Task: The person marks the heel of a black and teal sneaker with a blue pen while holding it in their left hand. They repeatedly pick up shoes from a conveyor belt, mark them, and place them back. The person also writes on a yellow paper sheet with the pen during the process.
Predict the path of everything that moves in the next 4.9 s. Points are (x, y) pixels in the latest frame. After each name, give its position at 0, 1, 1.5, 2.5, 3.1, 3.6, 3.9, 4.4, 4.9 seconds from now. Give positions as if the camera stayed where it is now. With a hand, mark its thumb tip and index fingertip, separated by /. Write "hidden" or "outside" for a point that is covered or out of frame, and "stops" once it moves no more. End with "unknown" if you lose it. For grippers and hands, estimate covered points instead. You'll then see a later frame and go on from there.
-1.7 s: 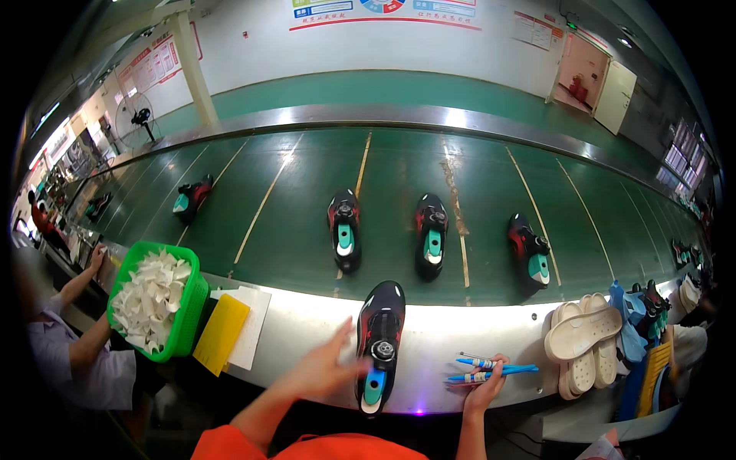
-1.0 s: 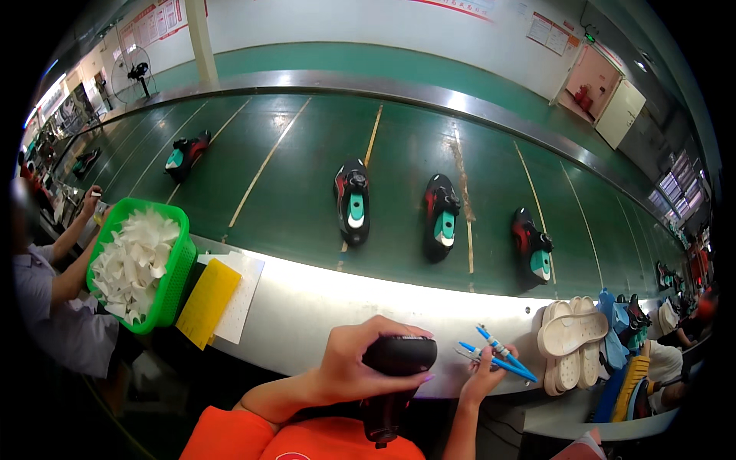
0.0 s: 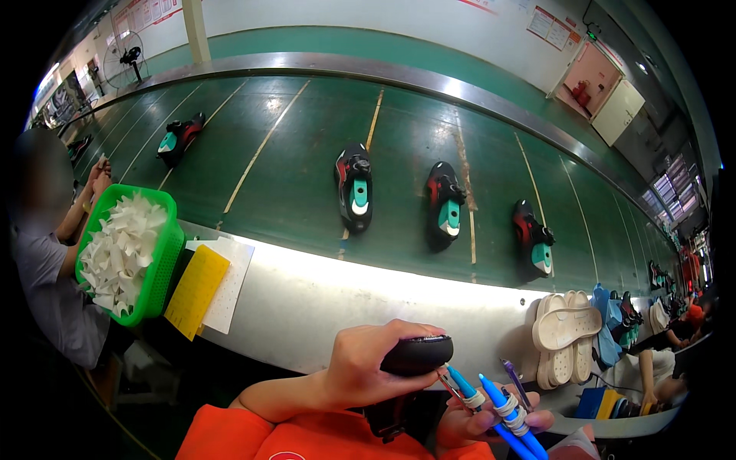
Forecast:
bundle of blue pens: (495, 408) (512, 404) (540, 381) (505, 420) (496, 419) (494, 419) (532, 407) (495, 396) (485, 399)
black and teal sneaker: (405, 382) (408, 387) (402, 379) (400, 391) (400, 391) (396, 392) (398, 391) (371, 329) (367, 336)
left hand: (433, 372)/(428, 334) (434, 375)/(431, 341) (438, 367)/(429, 333) (437, 380)/(431, 351) (433, 382)/(430, 355) (428, 384)/(424, 356) (432, 384)/(425, 352) (397, 280)/(375, 248) (359, 396)/(377, 414)
right hand: (496, 402)/(533, 396) (525, 387)/(532, 382) (553, 379)/(570, 363) (523, 408)/(516, 405) (499, 416)/(472, 415) (519, 412)/(519, 413) (566, 410)/(558, 397) (521, 388)/(509, 381) (512, 388)/(500, 386)

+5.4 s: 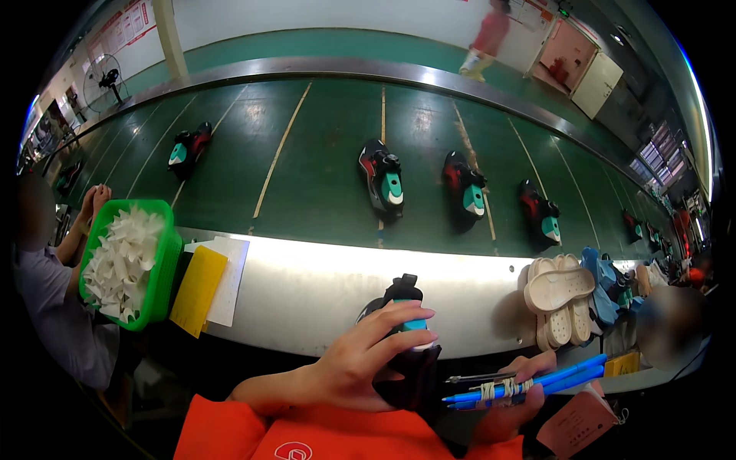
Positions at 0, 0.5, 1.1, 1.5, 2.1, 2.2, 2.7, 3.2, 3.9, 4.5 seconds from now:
bundle of blue pens: (515, 386) (491, 397) (481, 400) (477, 403) (460, 421) (455, 425) (498, 356) (481, 335) (470, 332) (479, 329)
black and teal sneaker: (405, 345) (376, 341) (362, 337) (352, 335) (340, 332) (342, 330) (358, 323) (426, 269) (464, 185) (464, 185)
black and teal sneaker: (382, 181) (382, 181) (382, 181) (382, 181) (382, 181) (382, 181) (382, 181) (382, 181) (392, 180) (355, 282)
left hand: (409, 387)/(433, 338) (400, 385)/(415, 334) (393, 381)/(405, 330) (387, 381)/(396, 330) (380, 377)/(387, 322) (382, 376)/(389, 320) (365, 381)/(381, 374) (405, 348)/(433, 335) (395, 209)/(373, 169) (348, 257)/(332, 227)
right hand: (538, 380)/(522, 373) (501, 407)/(496, 383) (496, 410)/(487, 386) (482, 411)/(484, 390) (444, 441)/(456, 412) (433, 445)/(449, 418) (522, 352)/(514, 347) (499, 328)/(491, 328) (480, 325)/(474, 325) (486, 324)/(487, 322)

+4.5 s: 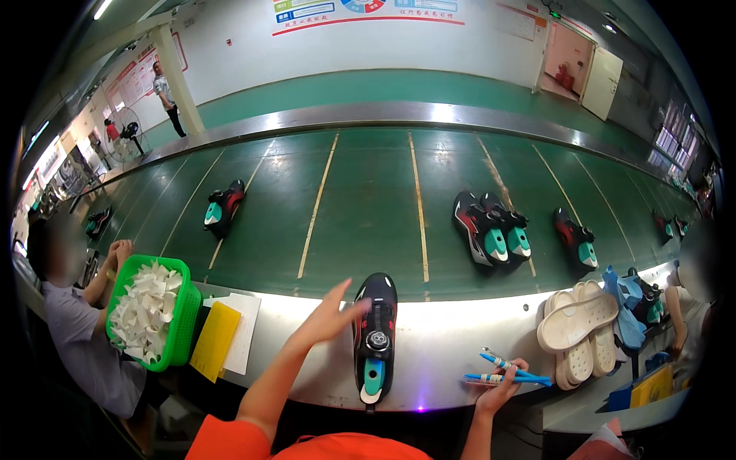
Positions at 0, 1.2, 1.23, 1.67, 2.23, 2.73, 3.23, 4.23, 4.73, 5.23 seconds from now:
bundle of blue pens: (504, 371) (482, 426) (486, 429) (478, 429) (504, 433) (504, 427) (518, 424) (500, 407) (483, 409) (485, 416)
black and teal sneaker: (375, 337) (382, 400) (385, 401) (384, 401) (394, 406) (399, 407) (395, 408) (361, 357) (363, 380) (355, 387)
left hand: (366, 313)/(350, 284) (411, 393)/(405, 359) (412, 394)/(406, 361) (413, 393)/(407, 360) (415, 399)/(410, 369) (417, 401)/(412, 375) (417, 401)/(412, 375) (382, 324)/(360, 293) (374, 376)/(348, 324) (366, 434)/(377, 436)
right hand: (511, 365)/(512, 363) (494, 416)/(502, 392) (502, 413)/(496, 387) (506, 436)/(467, 419) (477, 415)/(517, 416) (474, 421)/(518, 395) (532, 444)/(553, 377) (529, 396)/(515, 388) (505, 390)/(491, 392) (507, 400)/(495, 401)

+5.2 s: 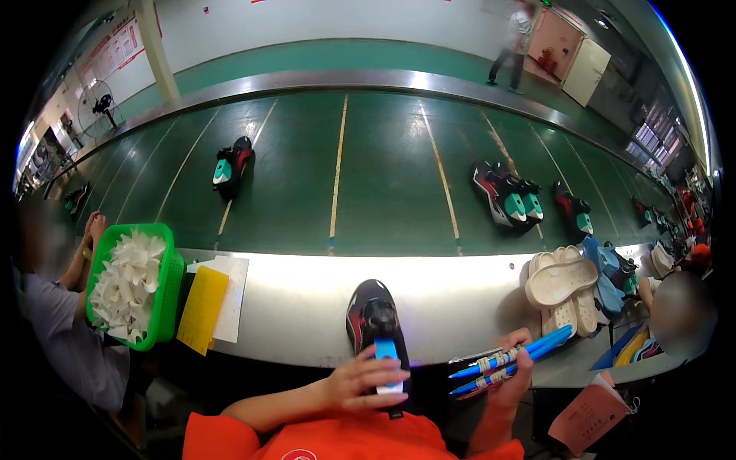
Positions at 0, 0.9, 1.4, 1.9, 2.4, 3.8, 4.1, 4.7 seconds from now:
bundle of blue pens: (504, 363) (499, 405) (498, 420) (498, 426) (502, 340) (490, 328) stops
black and teal sneaker: (377, 343) (372, 350) (368, 357) (369, 351) (391, 333) (438, 203) stops
black and teal sneaker: (232, 167) (232, 167) (232, 167) (232, 167) (232, 167) (232, 167) (251, 162) (286, 243)
right hand: (524, 346)/(510, 349) (521, 406)/(506, 391) (493, 439)/(494, 412) (498, 448)/(497, 410) (524, 328)/(512, 325) (510, 320)/(499, 318) (510, 318)/(500, 317) (505, 323)/(498, 320)

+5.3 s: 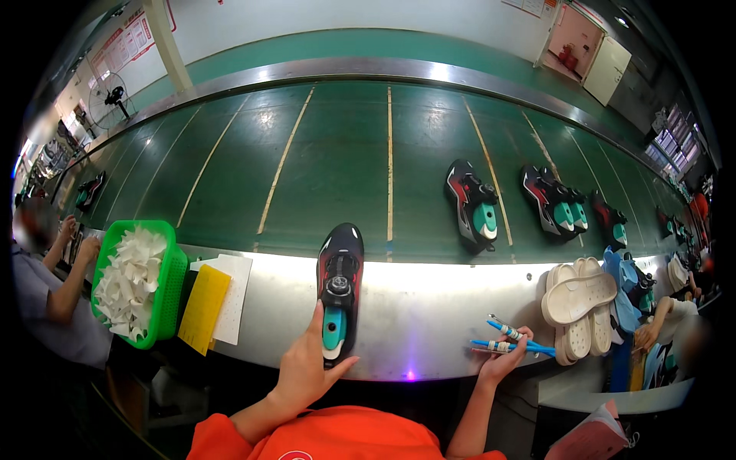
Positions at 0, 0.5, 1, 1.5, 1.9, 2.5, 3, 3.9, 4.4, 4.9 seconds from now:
bundle of blue pens: (508, 339) (508, 338) (509, 338) (512, 334) (511, 341) (509, 355) (476, 366) (438, 363) (402, 377) (407, 415)
black and teal sneaker: (339, 293) (339, 295) (339, 294) (349, 295) (410, 302) (420, 304) stops
yellow paper sheet: (204, 309) (204, 309) (204, 309) (204, 309) (204, 309) (204, 309) (207, 301) (286, 351) (304, 378) (319, 392)
left hand: (351, 361)/(313, 306) (328, 271)/(332, 244) (358, 292)/(362, 279) (368, 292)/(371, 281) (439, 305)/(437, 296) (406, 327)/(402, 289) (226, 309)/(208, 295) (319, 411)/(313, 405) (306, 390)/(313, 374) (328, 414)/(339, 395)
right hand: (528, 334)/(519, 329) (529, 332)/(520, 328) (530, 331)/(519, 329) (531, 330)/(525, 318) (531, 329)/(526, 315) (508, 356)/(526, 335) (474, 364)/(503, 339) (417, 368)/(453, 343) (377, 384)/(417, 360) (378, 412)/(436, 406)

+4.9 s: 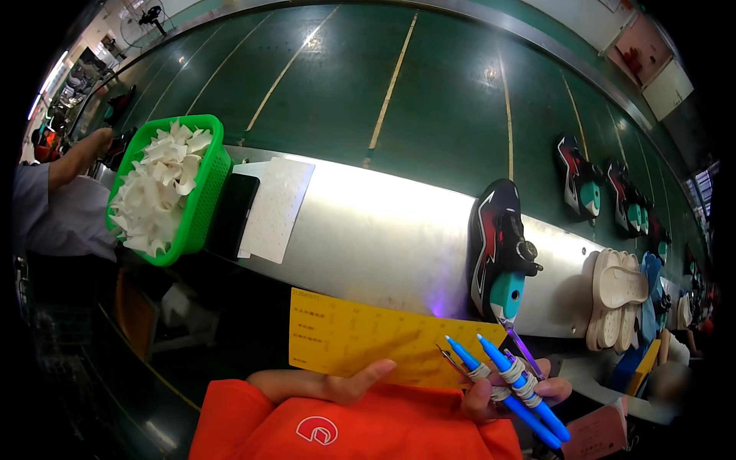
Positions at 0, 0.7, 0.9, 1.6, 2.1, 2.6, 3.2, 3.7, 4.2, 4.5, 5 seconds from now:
bundle of blue pens: (506, 384) (504, 383) (503, 382) (511, 377) (513, 371) (514, 371) (504, 384) (497, 384) (488, 392) (486, 391) (483, 389)
yellow paper sheet: (391, 343) (391, 341) (391, 342) (394, 359) (395, 353) (394, 354) (390, 332) (388, 332) (389, 337) (389, 341) (389, 347)
left hand: (394, 371)/(408, 347) (401, 385)/(413, 356) (404, 386)/(413, 356) (407, 391)/(407, 361) (406, 372)/(413, 351) (409, 379)/(413, 347) (403, 366)/(418, 336) (404, 383)/(419, 347) (422, 390)/(433, 352) (423, 372)/(434, 346) (419, 370)/(427, 334)
right hand: (473, 379)/(537, 376) (476, 380)/(509, 373) (478, 380)/(509, 372) (499, 382)/(528, 357) (511, 382)/(528, 358) (539, 383)/(536, 363) (507, 393)/(516, 371) (495, 393)/(498, 372) (485, 404)/(502, 384) (478, 396)/(500, 381) (476, 399)/(497, 380)

